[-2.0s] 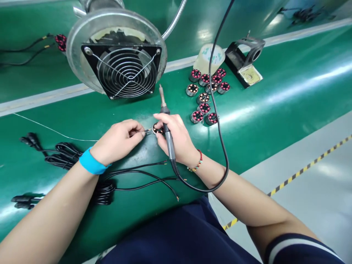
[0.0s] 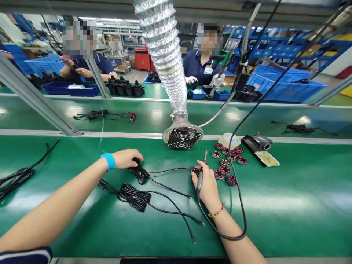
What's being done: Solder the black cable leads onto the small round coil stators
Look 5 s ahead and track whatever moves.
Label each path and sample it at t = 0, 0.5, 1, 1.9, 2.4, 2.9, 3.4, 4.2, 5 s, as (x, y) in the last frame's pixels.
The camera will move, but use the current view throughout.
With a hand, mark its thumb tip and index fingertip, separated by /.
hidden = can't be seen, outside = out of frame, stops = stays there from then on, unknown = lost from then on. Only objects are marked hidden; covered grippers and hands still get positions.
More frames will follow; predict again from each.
soldering iron: (201, 178) (203, 178) (202, 177) (234, 182) (200, 183) (194, 179) (198, 179) (201, 179) (208, 178)
round stator with copper coils: (196, 172) (196, 173) (193, 169) (175, 155) stops
round stator with red coils: (219, 174) (219, 174) (219, 174) (219, 175) (186, 177) (185, 179) (187, 179) (191, 178) (193, 175)
bundled black power cable: (140, 172) (140, 175) (136, 165) (121, 149) stops
bundled black power cable: (134, 193) (134, 193) (134, 193) (130, 182) (127, 171) (127, 171) (127, 171) (127, 172) (139, 167)
thin silver solder wire: (102, 132) (102, 132) (102, 132) (102, 132) (151, 151) (154, 148) (162, 150) (159, 147) (167, 151)
left hand: (140, 163)/(143, 160) (130, 169)/(134, 170) (126, 153)/(127, 156) (133, 173)/(134, 172) (186, 170)/(179, 176) (186, 174)/(181, 178) (189, 173)/(183, 178) (174, 189)/(172, 191) (189, 177)/(185, 181)
right hand: (193, 173)/(195, 163) (194, 172)/(196, 162) (194, 173)/(195, 164) (227, 177)/(221, 172) (197, 181)/(189, 169) (188, 182)/(184, 169) (187, 180)/(188, 169) (193, 181)/(193, 167) (195, 177)/(201, 166)

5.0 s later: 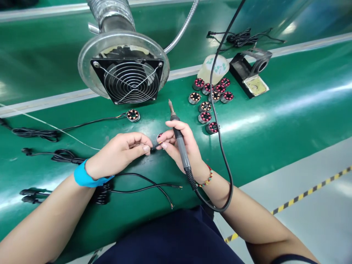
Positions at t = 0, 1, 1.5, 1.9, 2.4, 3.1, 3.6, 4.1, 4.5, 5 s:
soldering iron: (179, 141) (179, 141) (184, 143) (209, 148) (205, 150) (192, 142) (171, 141) (167, 145) (169, 144) (171, 145)
bundled black power cable: (69, 157) (71, 157) (69, 163) (71, 165) (71, 165) (71, 166) (70, 166) stops
thin silver solder wire: (55, 128) (57, 120) (55, 127) (70, 127) (77, 129) (75, 130) (62, 128) (60, 134) (60, 121) (63, 120)
left hand: (152, 146)/(151, 151) (155, 144)/(152, 149) (150, 137)/(147, 142) (152, 136)/(152, 141) (151, 135)/(152, 141) (151, 135)/(152, 140) (151, 136)/(151, 141) (150, 137)/(148, 139) (150, 141)/(150, 142) (148, 142)/(152, 145)
right hand: (161, 145)/(167, 125) (160, 145)/(167, 126) (169, 137)/(167, 120) (179, 138)/(175, 138) (177, 139)/(173, 140) (174, 138)/(176, 121) (160, 136)/(153, 124) (158, 142)/(149, 130) (158, 142)/(152, 128) (158, 142)/(154, 127)

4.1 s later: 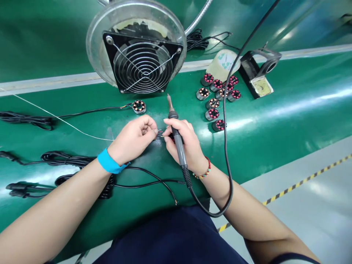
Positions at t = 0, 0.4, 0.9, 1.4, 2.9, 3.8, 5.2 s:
soldering iron: (178, 139) (179, 139) (181, 140) (215, 170) (174, 140) (178, 138) (213, 182)
bundled black power cable: (66, 159) (65, 159) (66, 159) (71, 160) (72, 160) (70, 161) (82, 159)
thin silver solder wire: (61, 120) (62, 104) (66, 103) (78, 111) (81, 115) (78, 107) (95, 122)
left hand: (158, 131)/(156, 133) (159, 135)/(158, 136) (156, 136)/(160, 139) (157, 137)/(158, 141) (155, 136)/(157, 139) (159, 137)/(158, 138) (157, 139)/(158, 141)
right hand: (168, 137)/(161, 122) (166, 136)/(163, 121) (167, 137)/(165, 119) (188, 155)/(192, 150) (167, 136)/(157, 123) (167, 137)/(163, 120) (183, 165)/(189, 159)

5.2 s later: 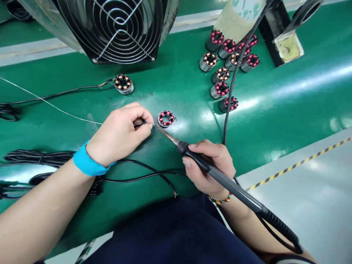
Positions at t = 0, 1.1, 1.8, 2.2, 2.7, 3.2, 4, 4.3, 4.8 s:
soldering iron: (220, 178) (221, 177) (189, 133) (173, 126) (206, 135) (227, 165) stops
bundled black power cable: (40, 158) (39, 157) (34, 160) (33, 161) (38, 159) (44, 156) (50, 155) stops
thin silver solder wire: (51, 105) (50, 105) (41, 101) (44, 108) (50, 114) (57, 110) (63, 113) stops
left hand: (149, 125)/(150, 128) (149, 124)/(151, 128) (148, 124)/(151, 126) (148, 122)/(151, 125) stops
right hand: (181, 157)/(188, 150) (182, 157)/(188, 148) (170, 129)/(158, 108) (164, 119)/(150, 102) (183, 117)/(171, 96) (184, 147)/(187, 139) (186, 147)/(189, 138) stops

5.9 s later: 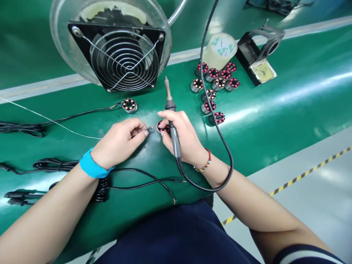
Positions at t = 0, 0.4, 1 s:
soldering iron: (173, 128) (168, 133) (163, 136)
round stator with red coils: (162, 128) (161, 132) (155, 132)
bundled black power cable: (55, 165) (58, 167) (50, 172)
thin silver solder wire: (52, 121) (52, 130) (38, 128)
left hand: (148, 133)/(146, 134) (149, 133)/(145, 136) (155, 138)/(150, 146)
right hand: (165, 130)/(156, 114) (162, 138)/(151, 118) (155, 133)/(145, 122)

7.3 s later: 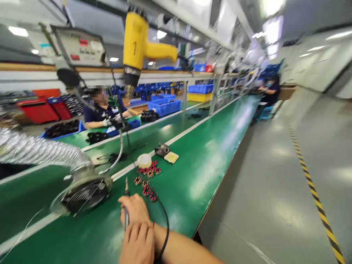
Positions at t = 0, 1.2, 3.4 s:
soldering iron: (127, 209) (120, 217) hidden
right hand: (122, 209)/(117, 200) (116, 215)/(112, 208) unknown

